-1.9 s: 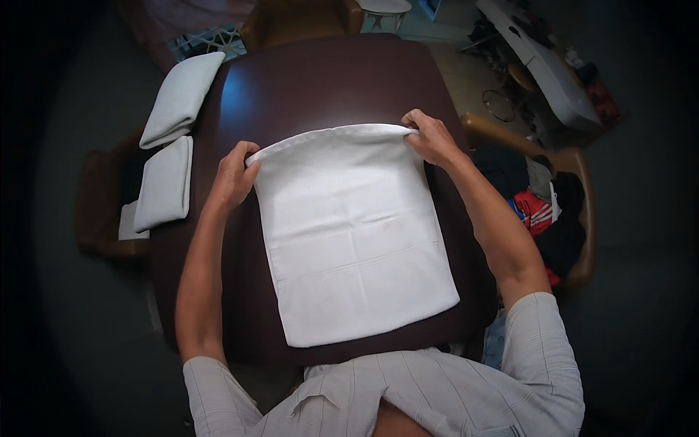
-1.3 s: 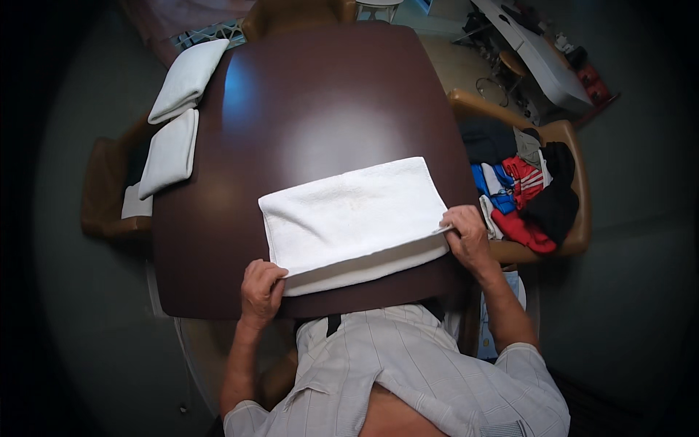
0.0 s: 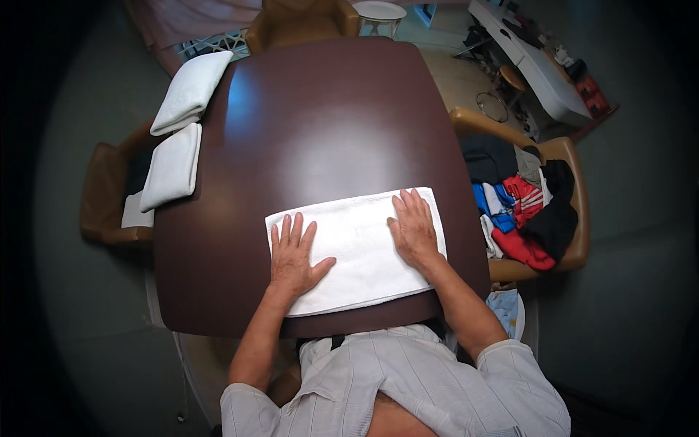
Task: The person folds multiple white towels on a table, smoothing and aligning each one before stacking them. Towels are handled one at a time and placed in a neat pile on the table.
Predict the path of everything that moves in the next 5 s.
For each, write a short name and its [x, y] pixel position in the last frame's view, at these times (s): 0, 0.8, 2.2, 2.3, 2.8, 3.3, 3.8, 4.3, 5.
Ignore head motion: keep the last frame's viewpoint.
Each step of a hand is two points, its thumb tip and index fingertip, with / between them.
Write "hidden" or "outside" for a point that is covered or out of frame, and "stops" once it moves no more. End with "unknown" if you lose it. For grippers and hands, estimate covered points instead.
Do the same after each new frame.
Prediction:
white towel: [355, 251] [355, 251] [329, 264] [312, 264] [254, 279] [174, 269] [189, 271] [175, 259] [175, 259]
left hand: [329, 261]/[311, 223] [307, 236]/[290, 208] [265, 279]/[273, 268] [253, 287]/[259, 272] [227, 323]/[224, 309] [185, 334]/[181, 326] [177, 327]/[164, 328] [194, 232]/[177, 224] [189, 238]/[175, 225]
right hand: [392, 220]/[397, 197] [385, 215]/[394, 191] [405, 236]/[407, 232] [384, 227]/[386, 224] [288, 214]/[289, 211] [187, 198]/[189, 179] [281, 239]/[275, 226] [293, 247]/[286, 241] [286, 246]/[282, 244]

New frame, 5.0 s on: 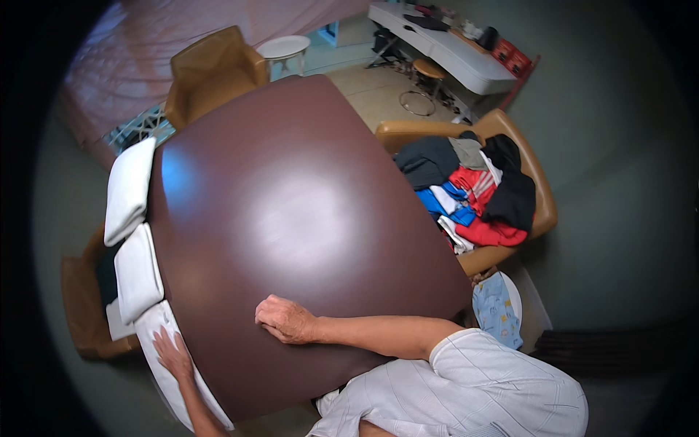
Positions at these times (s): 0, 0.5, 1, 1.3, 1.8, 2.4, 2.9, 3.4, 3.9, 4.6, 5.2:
white towel: [491, 168] [491, 168] [492, 167] [489, 167] [504, 120] [319, 246] [315, 258] [324, 288] [324, 287] [329, 305] [332, 310]
left hand: [177, 336]/[160, 328] [282, 286]/[265, 263] [377, 246]/[367, 218] unknown
right hand: [266, 322]/[262, 322] [375, 206]/[373, 201] [484, 177]/[487, 175] [492, 174]/[494, 175] [522, 118]/[518, 123] [349, 249]/[347, 244] [408, 211]/[403, 213] [392, 282]/[389, 270] [385, 289]/[382, 283] [329, 379]/[306, 332] [371, 246]/[368, 241]

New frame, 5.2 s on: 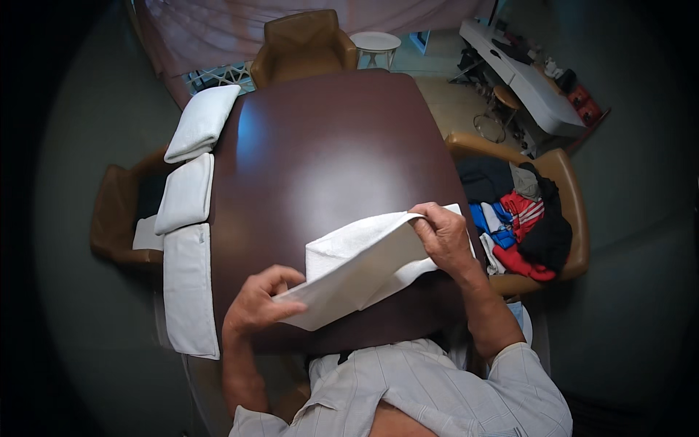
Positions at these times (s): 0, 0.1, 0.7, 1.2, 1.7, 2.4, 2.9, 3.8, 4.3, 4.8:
white towel: [366, 262] [368, 264] [375, 262] [353, 294] [325, 14] [333, 159] [344, 212] stops
left hand: [302, 306]/[296, 282] [300, 311]/[298, 296] [251, 299]/[250, 297] [266, 243]/[265, 247] [172, 32]/[181, 20] [268, 249]/[271, 243] [277, 322]/[278, 314] [317, 216]/[301, 195] [316, 186]/[300, 168] [328, 153]/[321, 137]
right hand: [416, 222]/[414, 217] [420, 222]/[423, 217] [425, 297]/[422, 291] [411, 227]/[414, 226] [472, 0]/outside [418, 230]/[413, 225] [435, 302]/[430, 292] [375, 209]/[384, 188] [370, 181]/[375, 163] [336, 156]/[337, 140]

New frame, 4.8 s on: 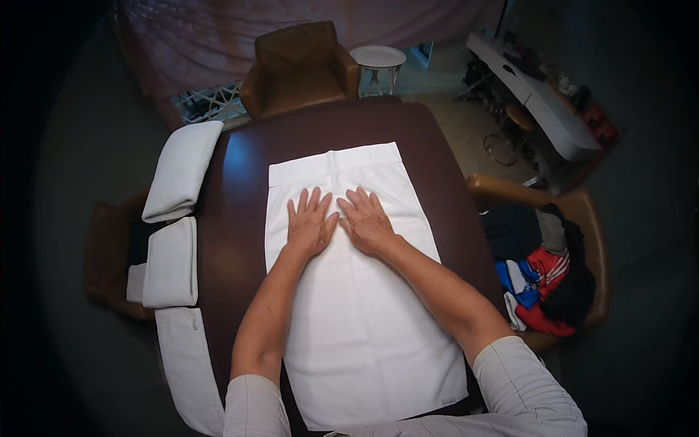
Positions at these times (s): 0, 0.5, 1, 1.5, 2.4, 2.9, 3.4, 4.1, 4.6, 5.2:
white towel: [355, 279] [355, 279] [355, 279] [355, 279] [361, 276] [366, 292] [373, 312] [372, 302] [364, 274] [365, 273]
left hand: [333, 216]/[323, 193] [307, 191]/[291, 172] [311, 193]/[290, 170] [318, 292]/[302, 261] [321, 405]/[318, 398] [332, 434]/[320, 415] outside [274, 341]/[272, 335] [282, 276]/[279, 275] [279, 317]/[267, 305]
right hand: [343, 220]/[343, 198] [354, 182]/[360, 164] [360, 180]/[365, 157] [401, 284]/[403, 256] [469, 366]/[468, 361] [462, 399]/[471, 383] [471, 404]/[473, 401] [475, 293]/[476, 287] [435, 245]/[439, 243] [454, 295]/[464, 272]

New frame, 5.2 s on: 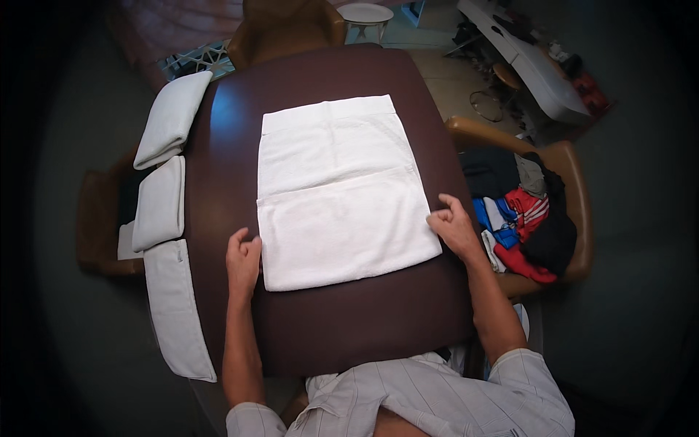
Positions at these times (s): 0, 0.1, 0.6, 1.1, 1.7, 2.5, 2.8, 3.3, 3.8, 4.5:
white towel: [342, 197] [341, 196] [349, 218] [348, 233] [348, 233] [348, 233] [348, 233] [346, 225] [347, 220] [350, 243]
left hand: [259, 240]/[248, 231] [263, 260]/[251, 248] [277, 304]/[267, 286] [345, 272]/[346, 249] [284, 239]/[269, 212] [326, 214]/[315, 184] [317, 183]/[311, 158] [275, 144]/[269, 122] [271, 138]/[268, 137] [246, 211]/[243, 211]
right hand: [428, 218]/[439, 200] [433, 237]/[442, 216] [445, 282]/[451, 263] [373, 257]/[368, 237] [413, 216]/[416, 193] [349, 187]/[346, 168] [354, 163]/[351, 146] [386, 135]/[390, 118] [389, 134]/[391, 125] [425, 188]/[421, 182]

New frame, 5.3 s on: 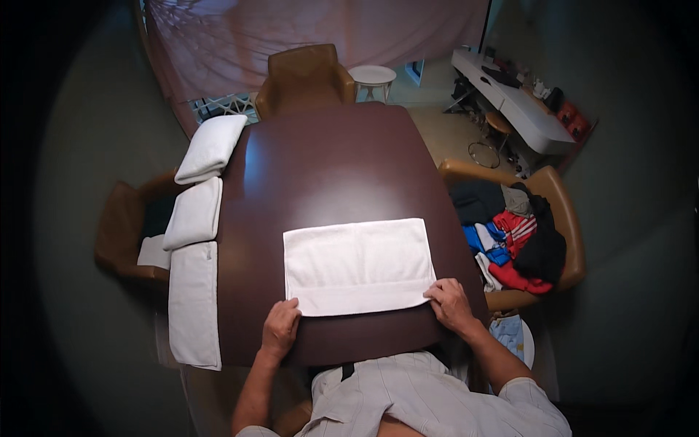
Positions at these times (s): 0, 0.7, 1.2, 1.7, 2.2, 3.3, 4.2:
left hand: [298, 314]/[296, 312] [299, 306]/[292, 295] [288, 244]/[287, 237] [285, 244]/[285, 237] [350, 254]/[345, 237] [346, 290]/[335, 266] [299, 297]/[282, 275]
right hand: [432, 299]/[428, 294] [416, 238]/[421, 226] [413, 226]/[414, 218] [416, 221]/[418, 217] [357, 262]/[355, 242] [373, 280]/[373, 257] [424, 273]/[427, 254]

